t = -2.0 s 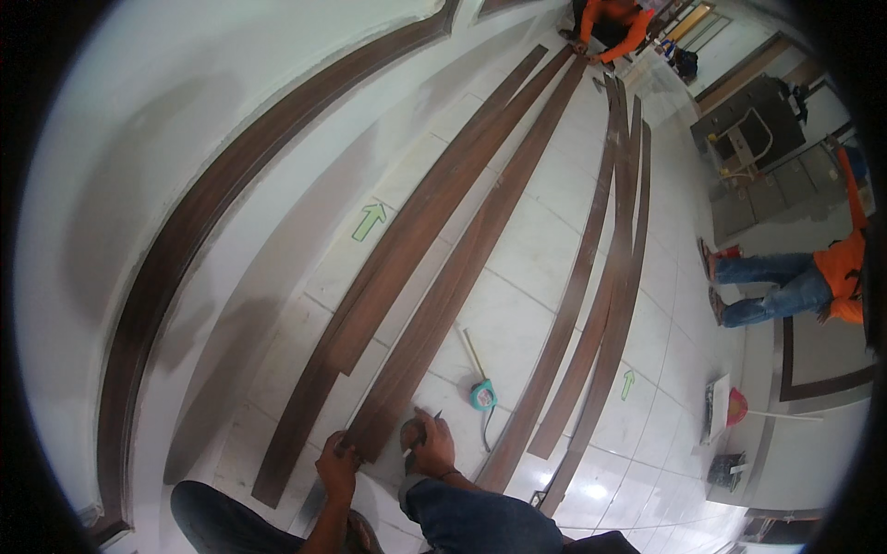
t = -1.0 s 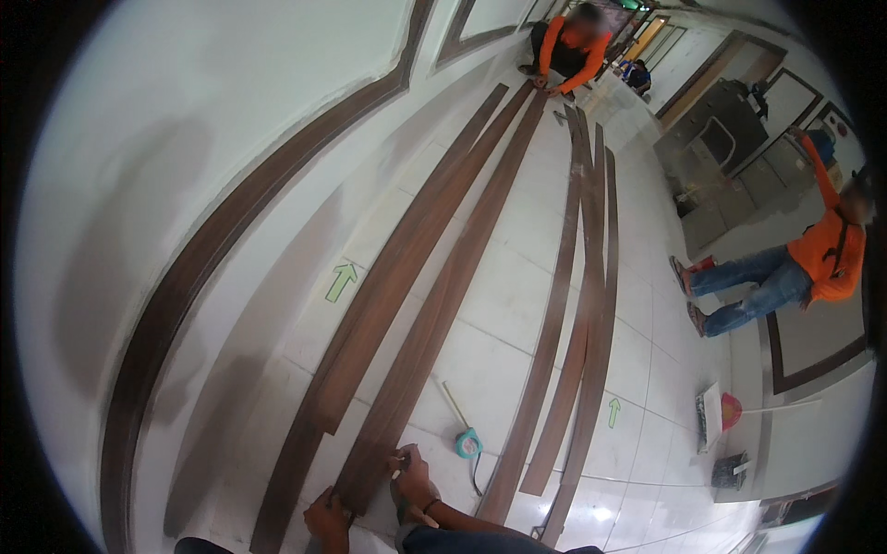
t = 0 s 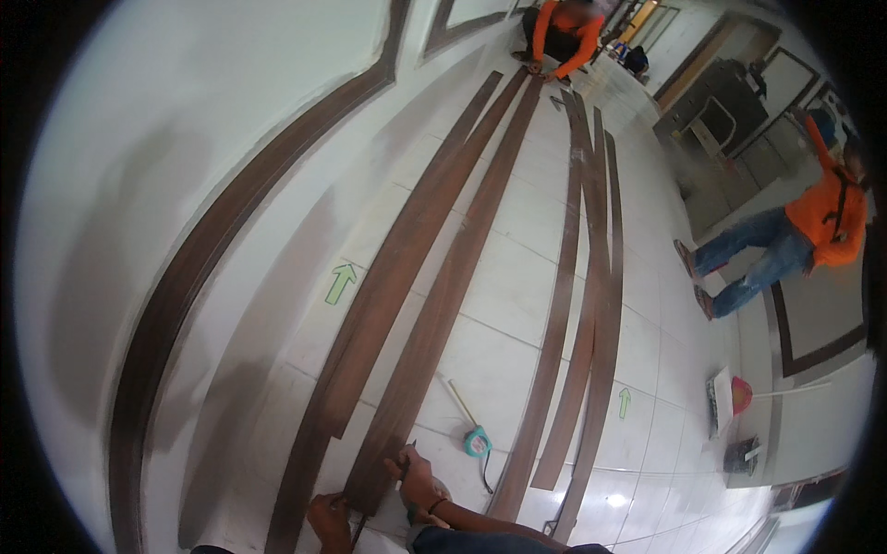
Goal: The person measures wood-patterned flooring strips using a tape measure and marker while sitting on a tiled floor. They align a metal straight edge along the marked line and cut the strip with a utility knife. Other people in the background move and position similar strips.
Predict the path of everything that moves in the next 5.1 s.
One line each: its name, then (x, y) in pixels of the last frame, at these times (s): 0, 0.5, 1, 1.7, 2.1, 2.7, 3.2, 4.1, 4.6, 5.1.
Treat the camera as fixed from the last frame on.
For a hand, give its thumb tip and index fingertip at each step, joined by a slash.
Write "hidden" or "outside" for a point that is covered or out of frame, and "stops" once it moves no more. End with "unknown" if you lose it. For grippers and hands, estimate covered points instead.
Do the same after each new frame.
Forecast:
teal and pink tape measure: (475, 442) (475, 442) (475, 442) (477, 445) (413, 528) (413, 530) (409, 529) (405, 524) stops
black marker with white end: (406, 458) (407, 461) (450, 481) (484, 435) (413, 516) (413, 517) (410, 519) (405, 518) stops
wide wood-patterned flooring strip: (445, 303) (442, 311) (447, 321) stops
right hand: (387, 460)/(402, 460) (383, 461)/(397, 462) (439, 467)/(424, 470) (461, 445)/(469, 431) (400, 531)/(406, 520) (400, 534)/(394, 512) (394, 529)/(393, 510) (391, 518)/(393, 514) stops

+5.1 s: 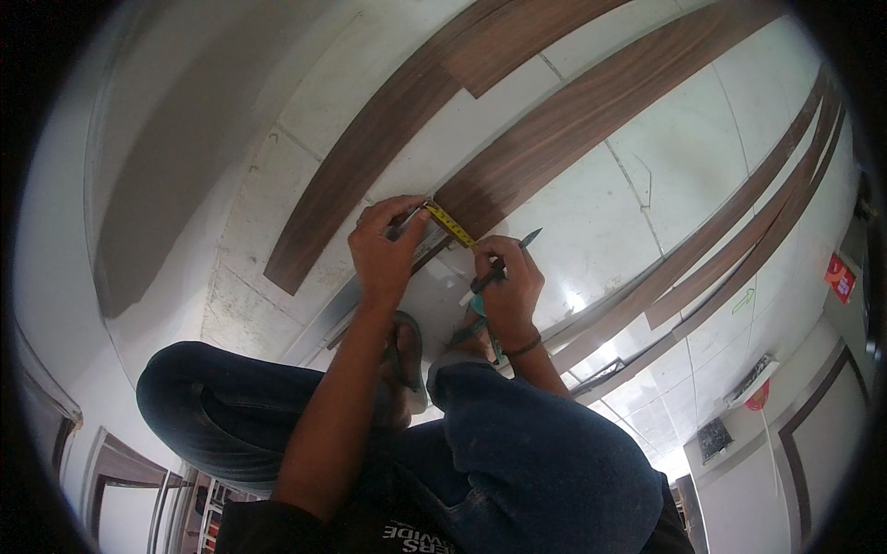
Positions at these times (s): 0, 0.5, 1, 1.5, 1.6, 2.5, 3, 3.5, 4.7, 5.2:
teal and pink tape measure: (492, 270) (494, 269) (493, 285) (494, 282) (494, 282) (494, 281) (494, 281) (494, 282) (596, 255) (659, 242)
black marker with white end: (500, 266) (501, 266) (487, 293) (491, 292) (491, 292) (492, 291) (491, 290) (492, 290) (610, 273) (676, 255)
left hand: (421, 215)/(415, 199) (422, 216)/(419, 197) (421, 214)/(421, 199) (421, 213)/(421, 198) (422, 213)/(420, 196) (421, 213)/(421, 197) (421, 214)/(420, 198) (421, 214)/(420, 199) (407, 218)/(403, 204) (400, 209)/(394, 195)
right hand: (481, 255)/(487, 247) (482, 255)/(489, 243) (472, 275)/(482, 262) (469, 273)/(482, 264) (470, 272)/(482, 264) (471, 270)/(482, 262) (470, 270)/(482, 261) (472, 271)/(483, 263) (563, 243)/(597, 250) (641, 229)/(666, 228)

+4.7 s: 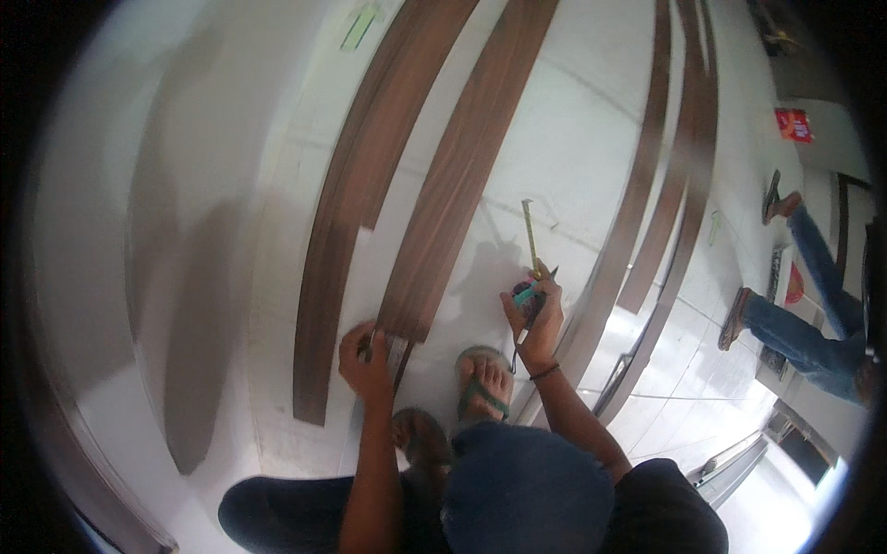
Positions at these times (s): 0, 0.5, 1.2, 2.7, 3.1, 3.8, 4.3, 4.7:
teal and pink tape measure: (527, 295) (585, 249) (584, 259) stops
black marker with white end: (536, 306) (585, 252) (602, 248) hidden hidden (603, 229) stops
wide wood-patterned flooring strip: (499, 75) (499, 75) (499, 75) (503, 39) (505, 40) (501, 35) (491, 35) (489, 34)
left hand: (379, 335)/(371, 326) (372, 330)/(363, 321) (376, 329)/(373, 315) (373, 331)/(367, 324) (379, 330)/(370, 319) (372, 322)/(362, 299) (378, 314)/(358, 300) (375, 312)/(354, 295)
right hand: (507, 295)/(535, 286) (570, 242)/(590, 228) (603, 256)/(606, 237) outside (529, 36)/(548, 20) (423, 276)/(428, 261) (416, 283)/(422, 271) (414, 283)/(421, 272)

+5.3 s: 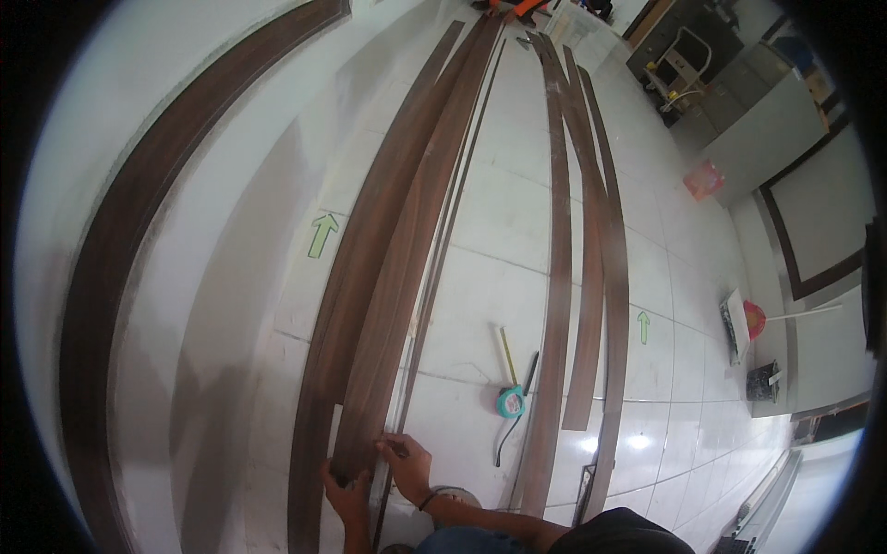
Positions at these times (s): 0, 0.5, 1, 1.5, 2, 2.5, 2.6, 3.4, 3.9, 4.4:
teal and pink tape measure: (510, 402) (510, 402) (510, 402) (497, 404) (405, 500) (392, 503) (390, 504) (371, 507) (340, 496) (289, 490)
wide wood-patterned flooring strip: (413, 235) (414, 235) (416, 241) (391, 264) (383, 310) stops
left hand: (367, 474)/(331, 458) (377, 478)/(331, 458) (374, 473)/(331, 457) (350, 476)/(328, 462) (354, 476)/(341, 464) (355, 473)/(348, 464) (356, 474)/(352, 467) (351, 479)/(332, 465) (382, 506)/(350, 477) (325, 489)/(296, 465)
right hand: (381, 445)/(387, 436) (380, 445)/(386, 437) (448, 436)/(453, 423) (502, 405)/(514, 379) (438, 511)/(418, 471) (427, 512)/(404, 477) (425, 512)/(402, 476) (405, 475)/(396, 475) (398, 478)/(387, 463) (539, 368)/(545, 354)

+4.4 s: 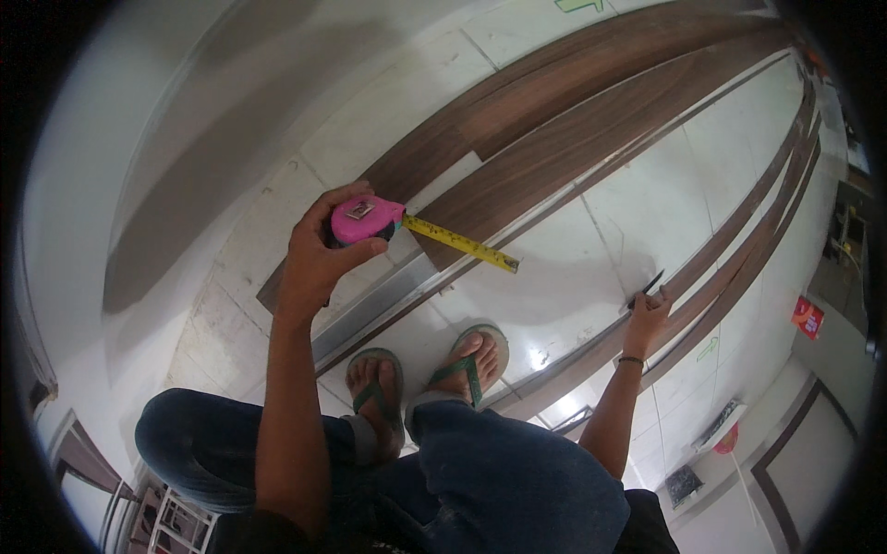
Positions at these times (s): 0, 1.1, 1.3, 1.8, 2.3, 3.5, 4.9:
teal and pink tape measure: (364, 222) (357, 219) (347, 211) (355, 207) (360, 200) (361, 192) (369, 182)
black marker with white end: (644, 289) (508, 271) (498, 252) (500, 259) (500, 259) (520, 243) (451, 250)
left hand: (384, 245)/(364, 191) (380, 234)/(341, 184) (371, 220)/(350, 187) (375, 217)/(380, 200) (384, 212)/(378, 200) (387, 202)/(360, 184) (400, 188)/(359, 175)
right hand: (640, 292)/(652, 286) (467, 266)/(467, 271) (462, 250)/(472, 260) (464, 261)/(476, 267) (464, 260)/(475, 259) (506, 252)/(505, 236) (441, 254)/(439, 228)

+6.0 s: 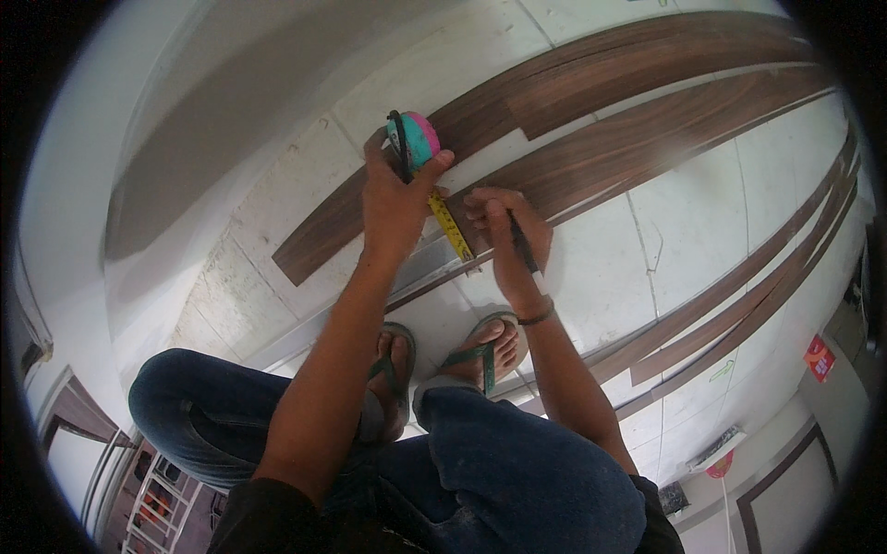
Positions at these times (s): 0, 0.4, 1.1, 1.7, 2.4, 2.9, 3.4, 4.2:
black marker with white end: (523, 249) (511, 244) (502, 226) (509, 217) (509, 215) (508, 218) (501, 217) (501, 220)

